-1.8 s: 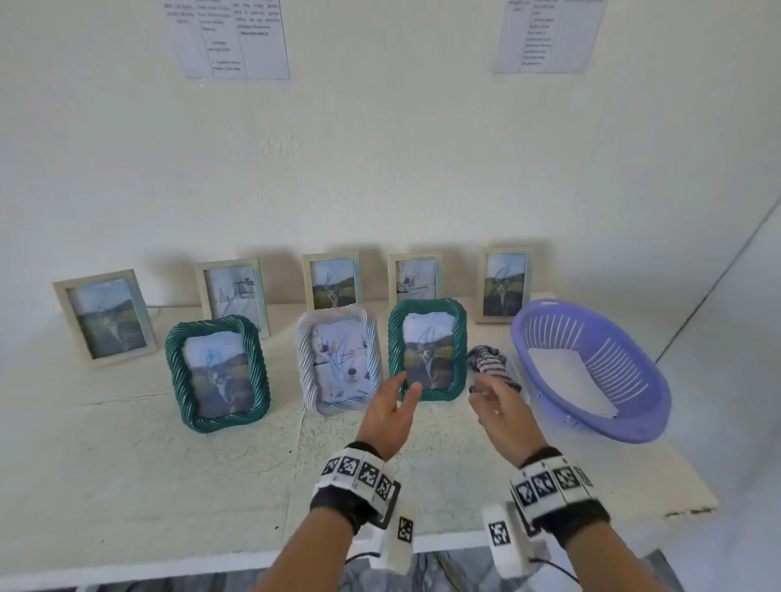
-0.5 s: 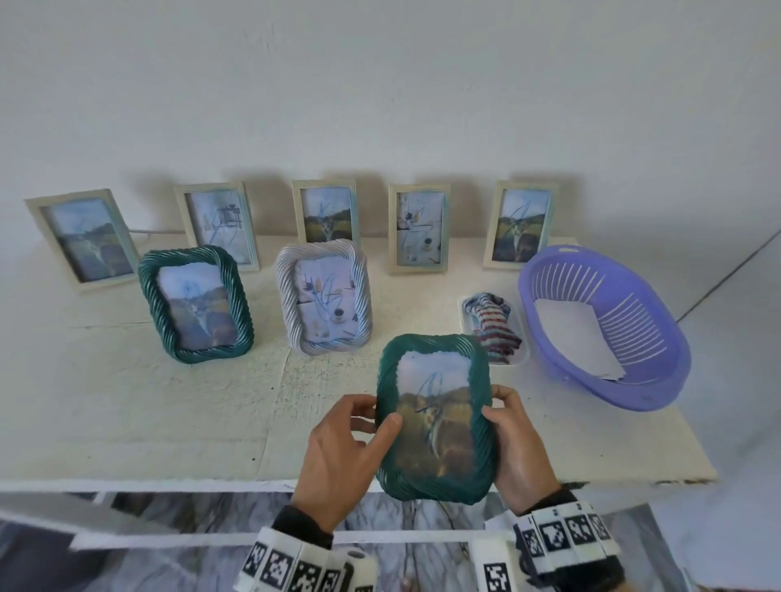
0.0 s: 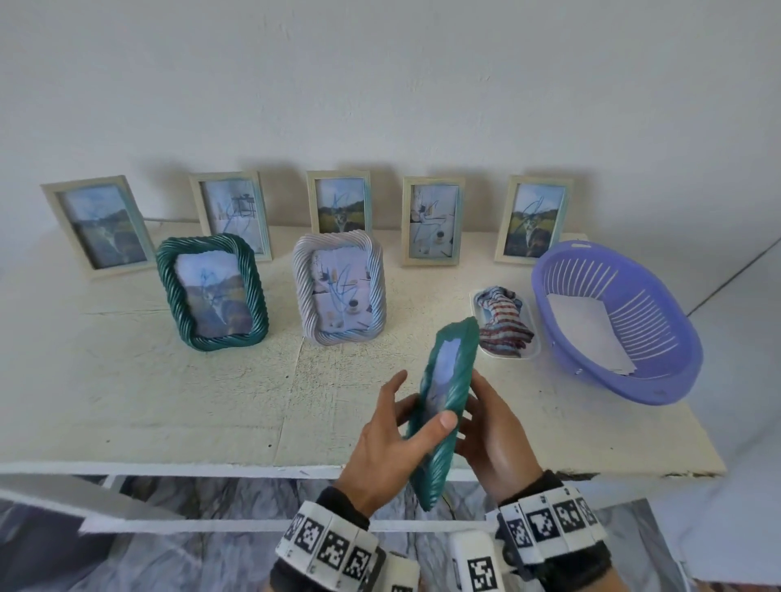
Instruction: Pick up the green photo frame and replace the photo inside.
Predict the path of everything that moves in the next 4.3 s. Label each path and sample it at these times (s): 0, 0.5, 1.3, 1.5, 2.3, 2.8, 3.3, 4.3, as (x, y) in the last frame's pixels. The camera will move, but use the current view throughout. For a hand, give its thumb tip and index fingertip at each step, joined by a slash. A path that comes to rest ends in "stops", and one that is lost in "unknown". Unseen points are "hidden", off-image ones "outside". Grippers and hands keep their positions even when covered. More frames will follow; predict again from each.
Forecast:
green rope-pattern photo frame: (444, 409) (420, 409) (429, 418) stops
left hand: (453, 422)/(408, 368) (362, 405)/(373, 397) (379, 407)/(383, 402) (379, 408)/(384, 403) (399, 360)/(378, 367) (391, 368)/(380, 370) (426, 436)/(381, 376) (409, 460)/(381, 381)
right hand: (464, 372)/(436, 373) (483, 380)/(474, 381) (455, 387)/(445, 361) (462, 390)/(454, 368) (437, 428)/(439, 391) (437, 428)/(439, 390) (486, 461)/(461, 461) (473, 457)/(446, 433)

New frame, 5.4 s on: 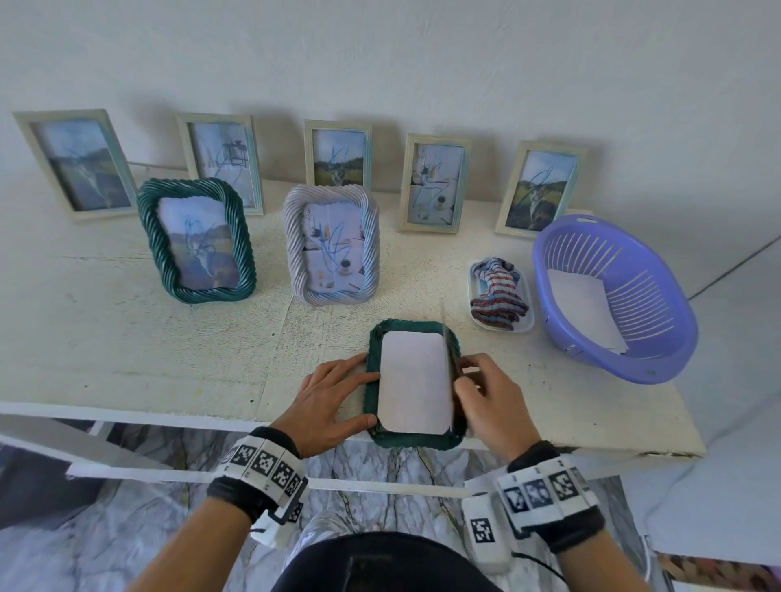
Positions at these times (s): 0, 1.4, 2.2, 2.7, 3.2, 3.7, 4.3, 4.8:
brown cardboard frame backing: (455, 376) (509, 391) stops
landscape photo print: (414, 382) (414, 381) (416, 365) (436, 353) (544, 378) (589, 407) (590, 375) (585, 378)
left hand: (375, 416)/(379, 373) (375, 416)/(380, 371) (380, 413)/(380, 370) (381, 414)/(383, 371) (381, 414)/(381, 366) (514, 350)/(517, 316) (563, 327)/(563, 310) (559, 334)/(562, 311)
right hand: (457, 378)/(451, 369) (400, 436)/(411, 405) (419, 402)/(414, 391) (462, 396)/(446, 340) (576, 412)/(562, 381) (616, 462)/(604, 432) (615, 412)/(599, 390) (674, 400)/(662, 394)

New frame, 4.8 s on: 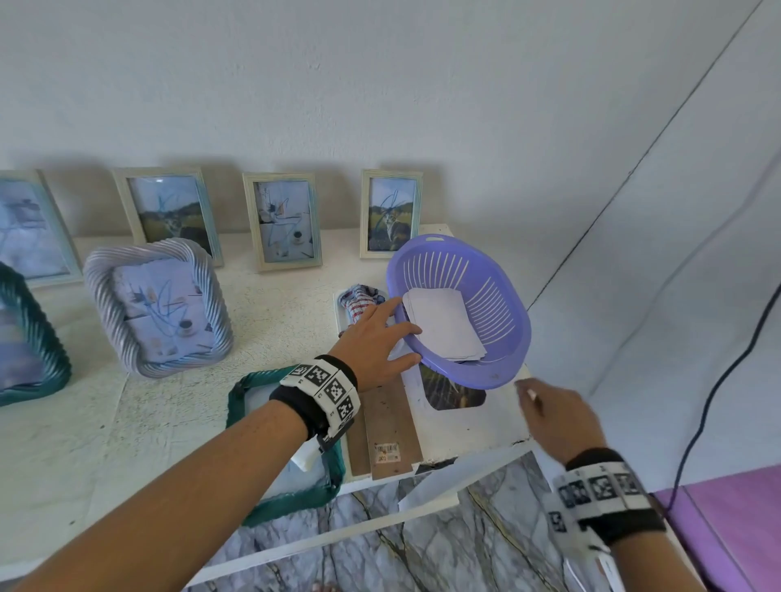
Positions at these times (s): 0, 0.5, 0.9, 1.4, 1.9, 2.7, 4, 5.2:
brown cardboard frame backing: (382, 428) (382, 428) (382, 428) (382, 428) (382, 428) (382, 428) (382, 428) (272, 444)
pale still-life photo print: (443, 323) (443, 323) (443, 326) (442, 322) (430, 270) (279, 412) (285, 437) hidden
left hand: (417, 353)/(419, 328) (418, 348)/(416, 333) (419, 346)/(417, 330) (419, 346)/(417, 331) (372, 303)/(372, 281) (241, 433)/(242, 425) (243, 450)/(239, 421) (231, 446)/(239, 420)
right hand: (521, 391)/(515, 386) (434, 300)/(434, 275) (441, 330)/(431, 290) (436, 297)/(432, 258) (454, 228)/(437, 218) (311, 421)/(310, 397) (327, 419)/(333, 399) (251, 447)/(295, 414)

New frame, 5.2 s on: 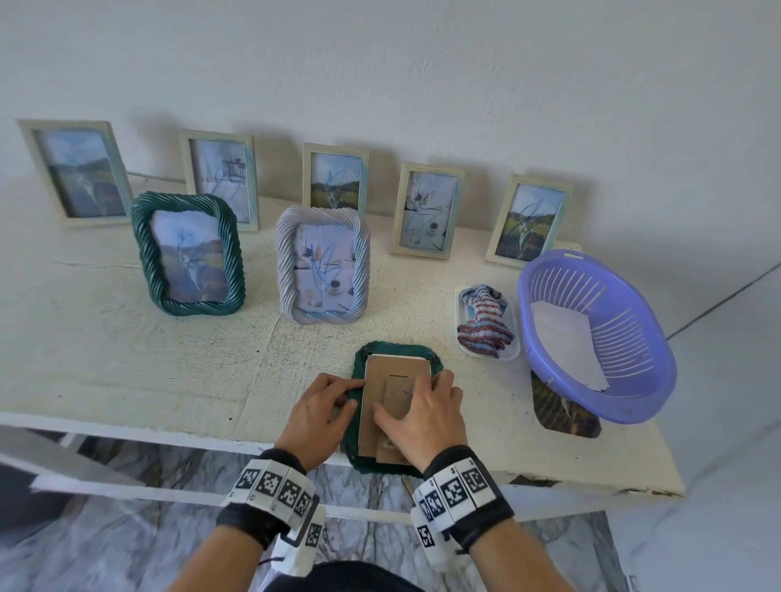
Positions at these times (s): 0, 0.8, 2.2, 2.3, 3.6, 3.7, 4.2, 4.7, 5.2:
left hand: (353, 399)/(362, 379) (353, 400)/(363, 382) (398, 452)/(401, 423) (399, 454)/(402, 422) (397, 453)/(401, 422) (396, 453)/(401, 422) (397, 451)/(402, 419) (346, 462)/(352, 449) (341, 470)/(361, 444)
right hand: (373, 404)/(411, 388) (371, 405)/(415, 382) (431, 467)/(444, 467) (430, 470)/(443, 470) (436, 464)/(439, 464) (434, 464)/(436, 464) (426, 462)/(432, 448) (399, 479)/(401, 445) (399, 477)/(400, 445)

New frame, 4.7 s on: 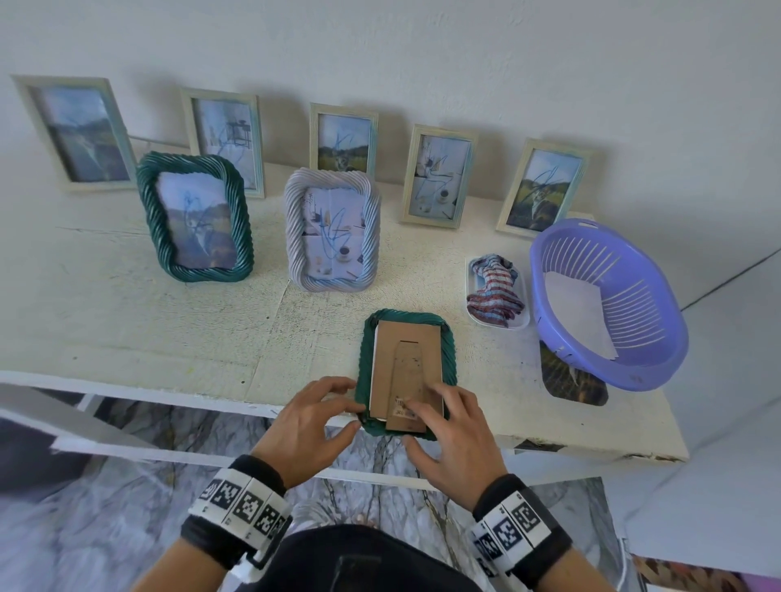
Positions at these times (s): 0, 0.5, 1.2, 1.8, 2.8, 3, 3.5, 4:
left hand: (357, 424)/(363, 412) (353, 431)/(371, 407) (359, 404)/(371, 395) (408, 378)/(417, 350) (401, 375)/(417, 350) (400, 375)/(416, 351) (385, 348)/(385, 324) (381, 338)/(373, 327)
right hand: (408, 440)/(411, 409) (408, 439)/(410, 409) (405, 433)/(408, 406) (438, 353)/(443, 328) (442, 328)/(439, 329) (442, 324)/(438, 328) (421, 367)/(423, 337) (416, 381)/(418, 348)

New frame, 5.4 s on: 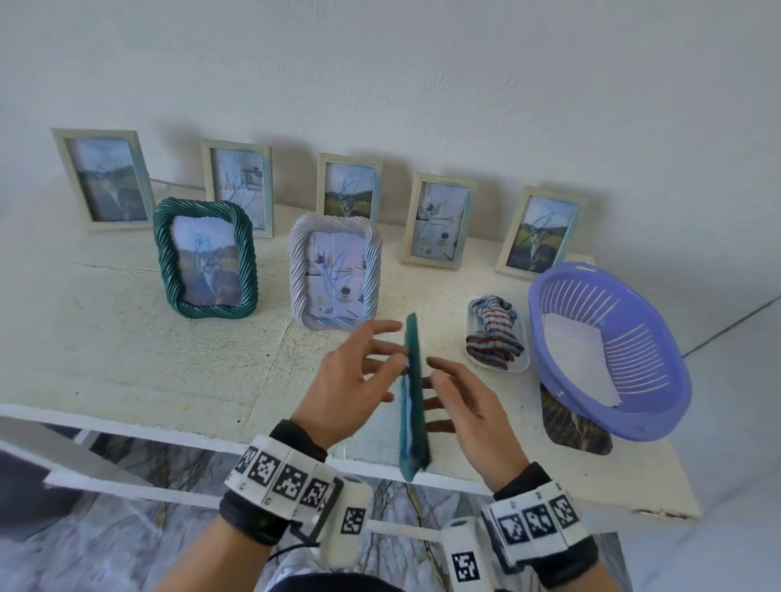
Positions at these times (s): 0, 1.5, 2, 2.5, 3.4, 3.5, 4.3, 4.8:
green rope-pattern photo frame: (414, 397) (404, 411) stops
striped knitted cloth: hidden (496, 313) (415, 362) (405, 375) (397, 372) (390, 381) stops
left hand: (400, 356)/(403, 328) (372, 422)/(373, 374) (369, 431)/(377, 360) stops
right hand: (435, 374)/(425, 361) (480, 329)/(483, 310) (420, 375)/(412, 357) (419, 400)/(400, 376) (417, 386)/(396, 364) (412, 414)/(388, 394) (409, 403)/(384, 403) (418, 392)/(391, 390)

